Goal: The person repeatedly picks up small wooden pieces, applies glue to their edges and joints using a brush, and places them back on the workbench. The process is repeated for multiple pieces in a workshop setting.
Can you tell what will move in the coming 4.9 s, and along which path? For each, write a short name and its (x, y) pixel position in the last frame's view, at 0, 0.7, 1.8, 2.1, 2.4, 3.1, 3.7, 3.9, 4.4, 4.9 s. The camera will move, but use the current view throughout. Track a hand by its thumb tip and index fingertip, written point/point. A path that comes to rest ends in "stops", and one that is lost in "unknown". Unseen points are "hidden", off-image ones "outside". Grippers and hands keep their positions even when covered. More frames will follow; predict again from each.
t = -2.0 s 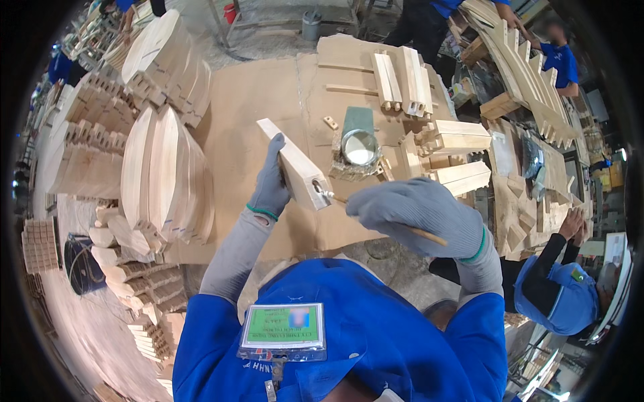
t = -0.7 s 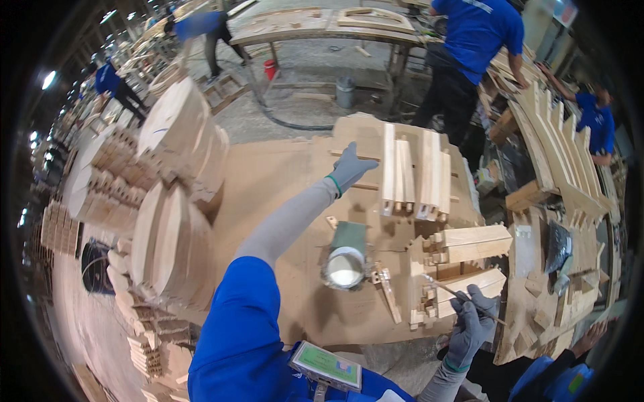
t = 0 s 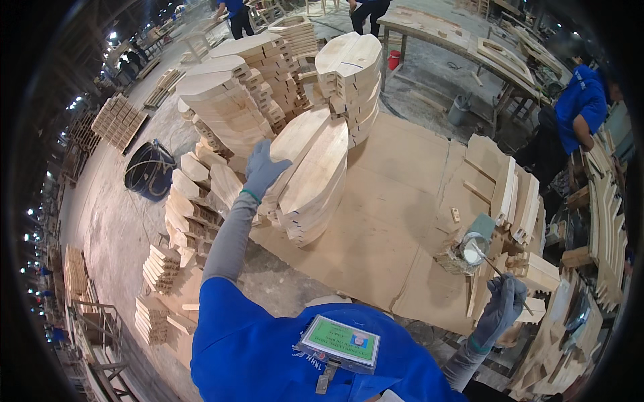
thin glue brush: (501, 275) (508, 287) (492, 278) (491, 284) (490, 290) (496, 274) (516, 255) (516, 256) (502, 274) (503, 272)
curved wooden piece with mortise holes: (287, 153) (330, 165) (424, 272) (427, 276) (426, 276) (426, 273) (418, 276) (418, 274) (419, 266) (407, 254)
left hand: (293, 162)/(270, 140) (328, 160)/(332, 157) (425, 279)/(423, 269) (427, 285)/(426, 271) (426, 286)/(425, 270) (419, 289)/(421, 268) (413, 292)/(416, 270) (411, 290)/(414, 268) (412, 280)/(415, 269) (411, 249)/(408, 257)
right hand: (511, 283)/(510, 280) (508, 285)/(508, 282) (498, 282)/(495, 281) (493, 286)/(494, 286) (487, 289)/(491, 286) (504, 283)/(502, 283) (506, 255)/(506, 258) (507, 255)/(507, 258) (503, 276)/(506, 274) (501, 267)/(501, 267)

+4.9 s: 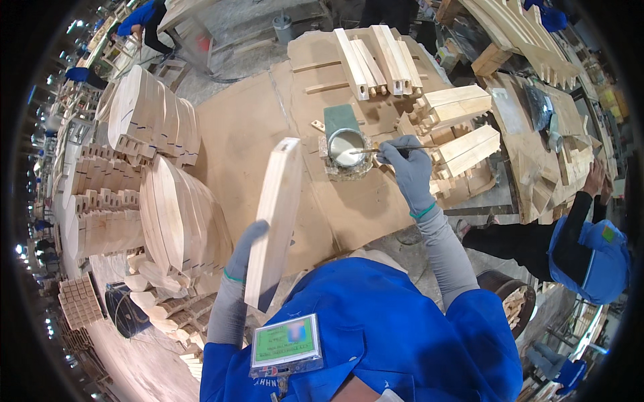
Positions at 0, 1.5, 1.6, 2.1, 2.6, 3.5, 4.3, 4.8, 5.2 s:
thin glue brush: (392, 149) (355, 195) (353, 198) (348, 205) (331, 196) (328, 191) (468, 114) (481, 125) (461, 95)
curved wooden piece with mortise holes: (273, 223) (287, 185) (287, 187) (287, 191) (285, 193) (272, 171) (318, 58) (307, 24) (323, 69)
left hand: (262, 222)/(284, 219) (267, 160)/(290, 157) (265, 162)/(288, 156) (267, 169)/(283, 158) (266, 170)/(287, 164) (248, 155)/(264, 149) (320, 52)/(319, 54) (288, 35)/(292, 23) (318, 65)/(327, 63)
right hand: (385, 146)/(387, 146) (368, 188)/(372, 187) (366, 194)/(370, 190) (361, 208)/(366, 202) (312, 202)/(320, 196) (301, 207)/(305, 196) (457, 114)/(458, 112) (473, 123)/(472, 122) (448, 84)/(453, 68)

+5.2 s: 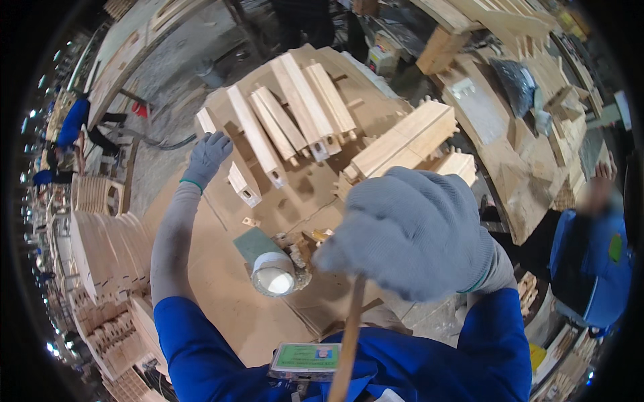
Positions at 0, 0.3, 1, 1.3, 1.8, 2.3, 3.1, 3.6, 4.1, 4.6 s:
thin glue brush: (352, 322) (391, 255) (429, 287) (467, 292) (502, 224) (500, 271) (306, 373) (288, 401) (312, 337) (331, 280)
curved wooden piece with mortise holes: (227, 157) (239, 152) (239, 149) (242, 144) (251, 135) stops
pair of wooden rails with tenons: (404, 144) (404, 144) (404, 144) (404, 144) (404, 144) (415, 159) (262, 363) (264, 399) (245, 343) (248, 344)
left hand: (223, 150)/(231, 144) (232, 144)/(242, 132) (259, 141)/(243, 137) (262, 140)/(245, 135) (357, 125)/(331, 76) (437, 159)/(406, 135) (273, 368)/(271, 340) (286, 400)/(276, 368) (274, 362)/(230, 341) unknown
right hand: (341, 265)/(344, 237) (341, 282)/(369, 240) (383, 312)/(421, 293) (440, 299)/(455, 272) (504, 236)/(504, 236) (501, 261)/(503, 237) (269, 375)/(261, 336) outside/(238, 373) (270, 357)/(258, 322) (308, 287)/(307, 280)

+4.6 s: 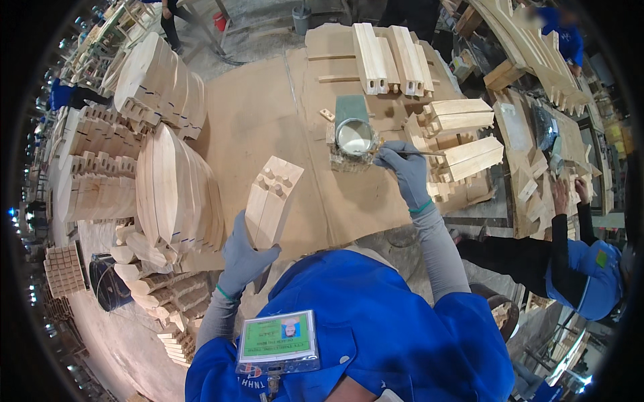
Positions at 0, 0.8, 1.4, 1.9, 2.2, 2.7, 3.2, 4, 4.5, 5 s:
thin glue brush: (408, 152) (396, 161) (360, 188) (382, 192) (380, 189) (382, 204) (390, 185) (398, 166) (402, 155) (392, 149)
pair of wooden rails with tenons: (298, 185) (287, 201) (299, 193) (298, 196) (309, 201) (302, 198) (304, 197) (299, 148) (252, 174) (258, 200)
right hand: (387, 151)/(386, 147) (390, 158)/(385, 154) (344, 188)/(344, 181) (360, 195)/(366, 184) (368, 191)/(367, 186) (385, 202)/(382, 197) (390, 180)/(388, 181) (321, 187)/(301, 158) (397, 145)/(385, 144) (379, 148)/(379, 146)

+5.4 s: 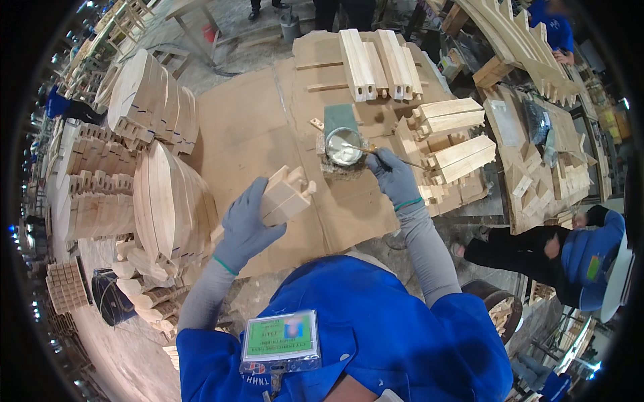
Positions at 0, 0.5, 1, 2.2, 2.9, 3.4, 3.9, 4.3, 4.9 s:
thin glue brush: (384, 157) (385, 174) (385, 190) (382, 217) (378, 224) (378, 224) (372, 221) (356, 236) (357, 244)
pair of wooden rails with tenons: (270, 206) (252, 199) (246, 215) (245, 229) (262, 279) (267, 265) (263, 243) (267, 236) (265, 238)
left hand: (277, 223)/(263, 178) (274, 213)/(282, 168) (267, 224)/(277, 183) (265, 237)/(272, 193) (256, 297)/(292, 255) (257, 285)/(292, 242) (246, 269)/(285, 227) (261, 250)/(288, 199) (268, 269)/(277, 205)
right hand: (380, 151)/(377, 150) (388, 160)/(390, 168) (380, 192)/(384, 186) (384, 218)/(390, 214) (360, 241)/(370, 230) (361, 239)/(370, 230) (372, 224)/(378, 219) (343, 240)/(351, 233) (359, 242)/(365, 244)

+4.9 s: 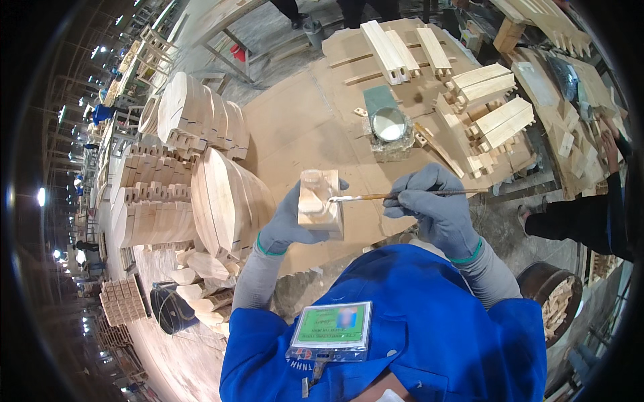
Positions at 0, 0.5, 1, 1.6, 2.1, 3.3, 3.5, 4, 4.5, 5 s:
thin glue brush: (408, 195) (402, 198) (390, 217) (385, 180) (377, 206) (490, 148) (497, 147) (490, 133) (384, 143) (281, 217)
pair of wooden rails with tenons: (321, 205) (325, 226) (326, 227) (311, 204) (305, 210) (337, 59) (355, 57) (366, 66) stops
left hand: (326, 239)/(331, 178) (329, 251)/(335, 192) (334, 247)/(336, 191) (323, 226)/(313, 171) (321, 232)/(302, 177) (344, 68)/(352, 58) (359, 62)/(367, 57) (353, 80)/(363, 63) (302, 221)/(271, 207) (256, 249)/(229, 251)
right hand: (410, 193)/(415, 194) (402, 196)/(409, 197) (380, 226)/(390, 223) (384, 187)/(395, 182) (368, 222)/(371, 217) (488, 142)/(487, 142) (496, 148)/(493, 145) (482, 113)/(475, 103) (366, 156)/(361, 149) (267, 234)/(268, 208)

